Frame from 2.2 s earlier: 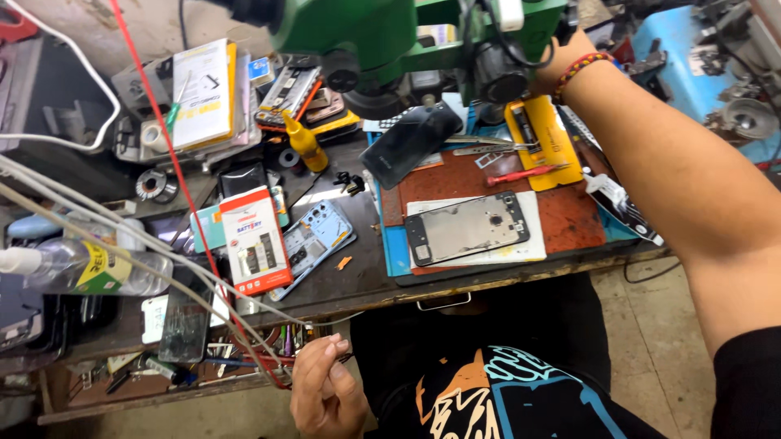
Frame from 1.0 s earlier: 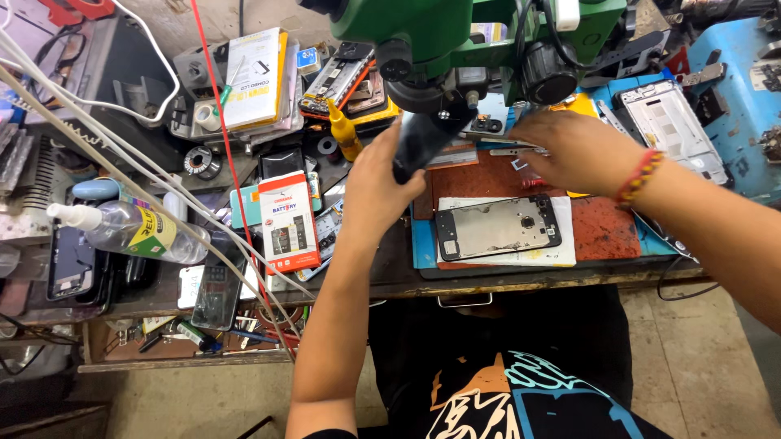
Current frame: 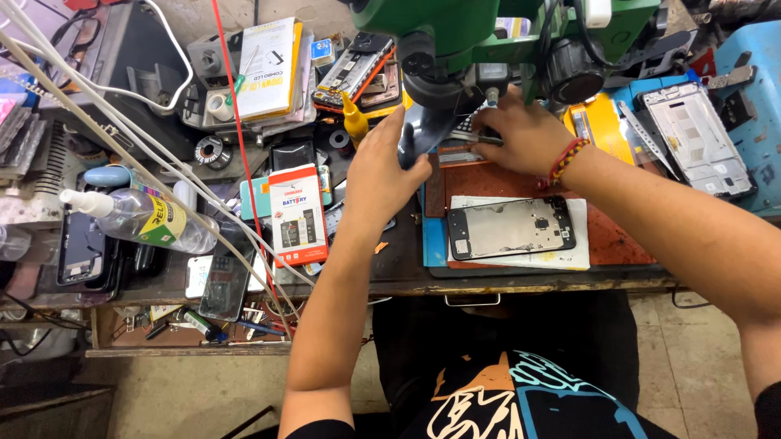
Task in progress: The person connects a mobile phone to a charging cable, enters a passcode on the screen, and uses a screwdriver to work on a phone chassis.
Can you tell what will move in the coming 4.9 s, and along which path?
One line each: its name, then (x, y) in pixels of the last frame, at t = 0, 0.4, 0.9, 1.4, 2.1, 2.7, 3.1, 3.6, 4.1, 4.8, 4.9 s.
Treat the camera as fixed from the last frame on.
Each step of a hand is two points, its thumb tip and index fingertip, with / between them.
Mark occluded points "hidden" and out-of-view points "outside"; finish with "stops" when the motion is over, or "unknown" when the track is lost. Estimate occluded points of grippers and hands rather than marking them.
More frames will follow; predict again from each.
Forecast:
black phone back cover: (427, 128) (442, 119) (471, 119) (467, 126) (450, 119) stops
red and white battery box: (297, 216) (297, 216) (297, 216) (297, 216) (297, 216) (300, 219) (299, 222) (297, 212) (388, 201) (269, 96) (262, 96)
bunch of red and white charging cables: (250, 244) (250, 244) (250, 244) (250, 244) (250, 244) (251, 243) (260, 233) (265, 234) (269, 241) (261, 231) (259, 230)
left hand: (423, 158)/(398, 106) (434, 143)/(418, 96) (444, 140)/(451, 103) (447, 159)/(448, 118) (412, 333)/(410, 313) (272, 319)/(253, 303) (278, 298)/(256, 279) (281, 304)/(261, 276) (284, 315)/(272, 294) stops
right hand: (474, 152)/(476, 122) (479, 148)/(480, 138) (521, 158)/(519, 151) (606, 189)/(608, 166) (438, 237)/(423, 223) (310, 212)/(322, 196) (305, 217)/(325, 193) (301, 206)/(320, 183) (396, 194)/(396, 193) (284, 76)/(285, 71) (273, 80)/(287, 78)

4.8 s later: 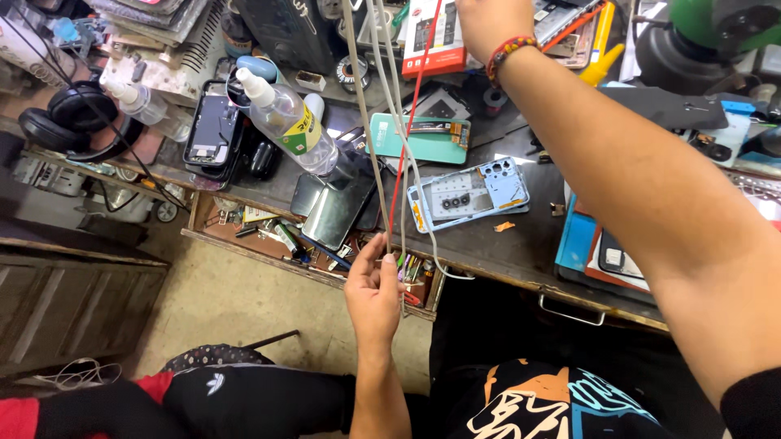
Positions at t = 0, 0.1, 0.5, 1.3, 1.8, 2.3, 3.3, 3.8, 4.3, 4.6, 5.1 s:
red and white battery box: (437, 27) (433, 24) (412, 104) stops
green display panel with flex cable: (419, 138) (419, 138) (402, 139) (462, 197) (477, 201) stops
grey phone frame with dotted black pad: (442, 106) (442, 106) (442, 106) (442, 106) (405, 143) (407, 137) (531, 174) (687, 410) (744, 435) (754, 438) (724, 438)
bunch of red and white charging cables: (393, 165) (392, 164) (398, 168) (397, 171) (395, 169) (397, 165) (401, 167) (428, 195) stops
left hand: (388, 256)/(381, 234) (389, 256)/(381, 234) (392, 259)/(383, 237) (390, 259)/(382, 238) (388, 261)/(380, 240) (384, 265)/(378, 242) (405, 304)/(405, 287) (546, 299)/(626, 328) (598, 335)/(694, 385) (604, 354)/(669, 406) (611, 365)/(666, 406)
right hand: (469, 9)/(472, 3) (460, 9)/(474, 12) (427, 150)/(426, 121) (497, 215)/(461, 166) (449, 158)/(442, 147) (454, 138)/(449, 133) (575, 176)/(560, 154) (693, 403)/(685, 374) (750, 416)/(761, 408) (690, 388)/(702, 363) (677, 377)/(685, 361)

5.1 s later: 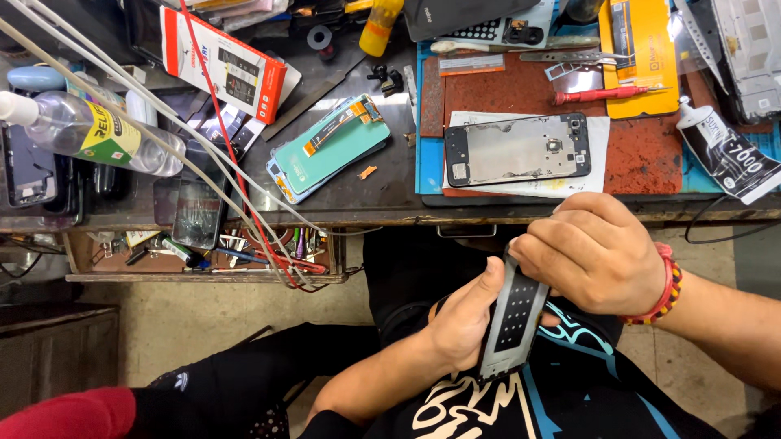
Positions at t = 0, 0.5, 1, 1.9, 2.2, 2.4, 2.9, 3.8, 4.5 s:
left hand: (485, 258)/(543, 273) (496, 265)/(552, 281) (480, 259)/(546, 269) (502, 276)/(553, 278) (513, 274)/(566, 292) (515, 272)/(569, 292) stops
right hand: (522, 252)/(519, 237) (523, 259)/(535, 247) (580, 264)/(581, 267) (536, 264)/(530, 249) (538, 284)/(531, 264) (542, 290)/(530, 263) (550, 284)/(532, 260) (550, 272)/(537, 249) (558, 268)/(545, 251)

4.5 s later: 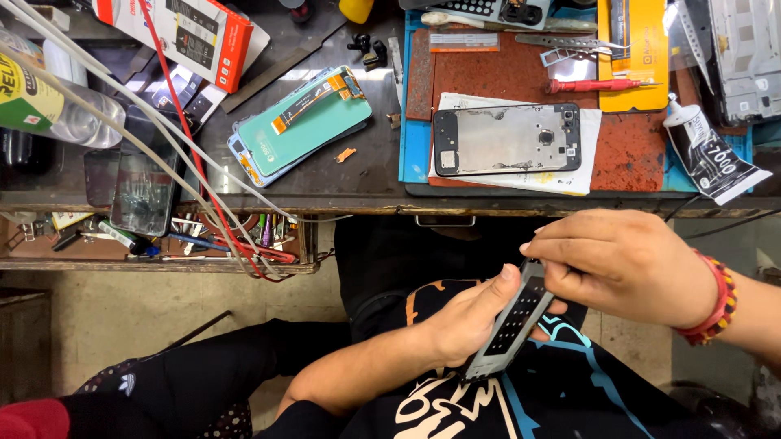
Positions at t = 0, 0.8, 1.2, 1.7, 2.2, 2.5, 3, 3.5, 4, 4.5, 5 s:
grey phone frame with dotted black pad: (514, 320) (514, 319) (514, 313) (513, 313) (509, 324) (510, 318) (492, 291) (491, 283) (481, 276) (477, 273) (484, 278)
left hand: (505, 265)/(556, 284) (499, 260)/(549, 281) (500, 264)/(556, 280) (490, 260)/(556, 274) (497, 275)/(544, 290) (491, 269)/(552, 288) (438, 238)/(526, 232) (452, 273)/(509, 229) (423, 258)/(502, 216) (429, 296)/(482, 208) (454, 320)/(483, 216)
right hand: (548, 265)/(536, 248) (532, 284)/(530, 246) (547, 266)/(559, 254) (579, 250)/(571, 240) (534, 266)/(530, 252) (560, 255)/(535, 238) (601, 237)/(590, 222) (521, 246)/(531, 234) (530, 248)/(542, 246) (507, 266)/(510, 255) (507, 268)/(512, 254)

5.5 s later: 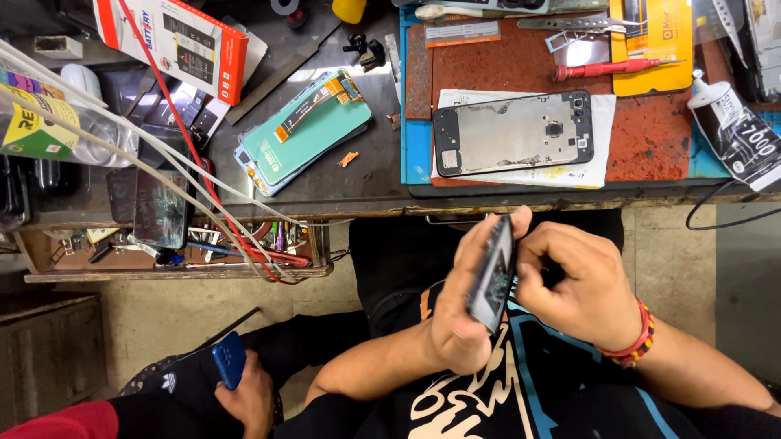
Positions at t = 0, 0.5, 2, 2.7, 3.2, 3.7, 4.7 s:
grey phone frame with dotted black pad: (493, 276) (491, 281) (491, 283) (470, 274) (472, 273) (453, 227) (550, 130)
left hand: (471, 333)/(495, 218) (454, 340)/(488, 219) (477, 351)/(490, 229) (425, 330)/(463, 213) (426, 325)/(462, 213) (360, 204)/(460, 146) (470, 136)/(509, 114)
right hand: (524, 270)/(533, 261) (514, 257)/(506, 240) (514, 251)/(517, 239) (526, 238)/(511, 239) (508, 252)/(498, 243) (512, 271)/(496, 233) (646, 174)/(575, 150)

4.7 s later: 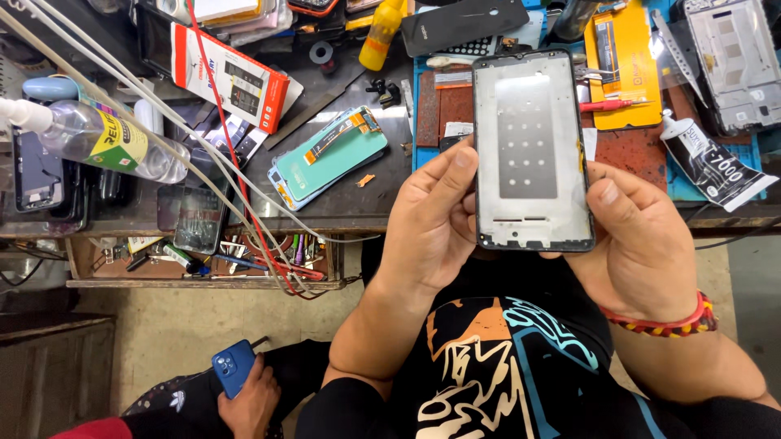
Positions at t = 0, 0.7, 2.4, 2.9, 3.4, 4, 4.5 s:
red screwdriver: (607, 106) (607, 106) (607, 106) (607, 106) (607, 106) (607, 106) (583, 104)
left hand: (462, 152)/(494, 136) (458, 151)/(493, 141) (560, 239)/(576, 212) (573, 260)/(591, 236) (495, 237)/(500, 207) (495, 218)/(493, 154) (507, 215)/(505, 147)
right hand: (608, 182)/(553, 167) (598, 184)/(546, 167) outside outside (758, 82)/outside (511, 220)/(510, 150) (566, 132)/(561, 90)

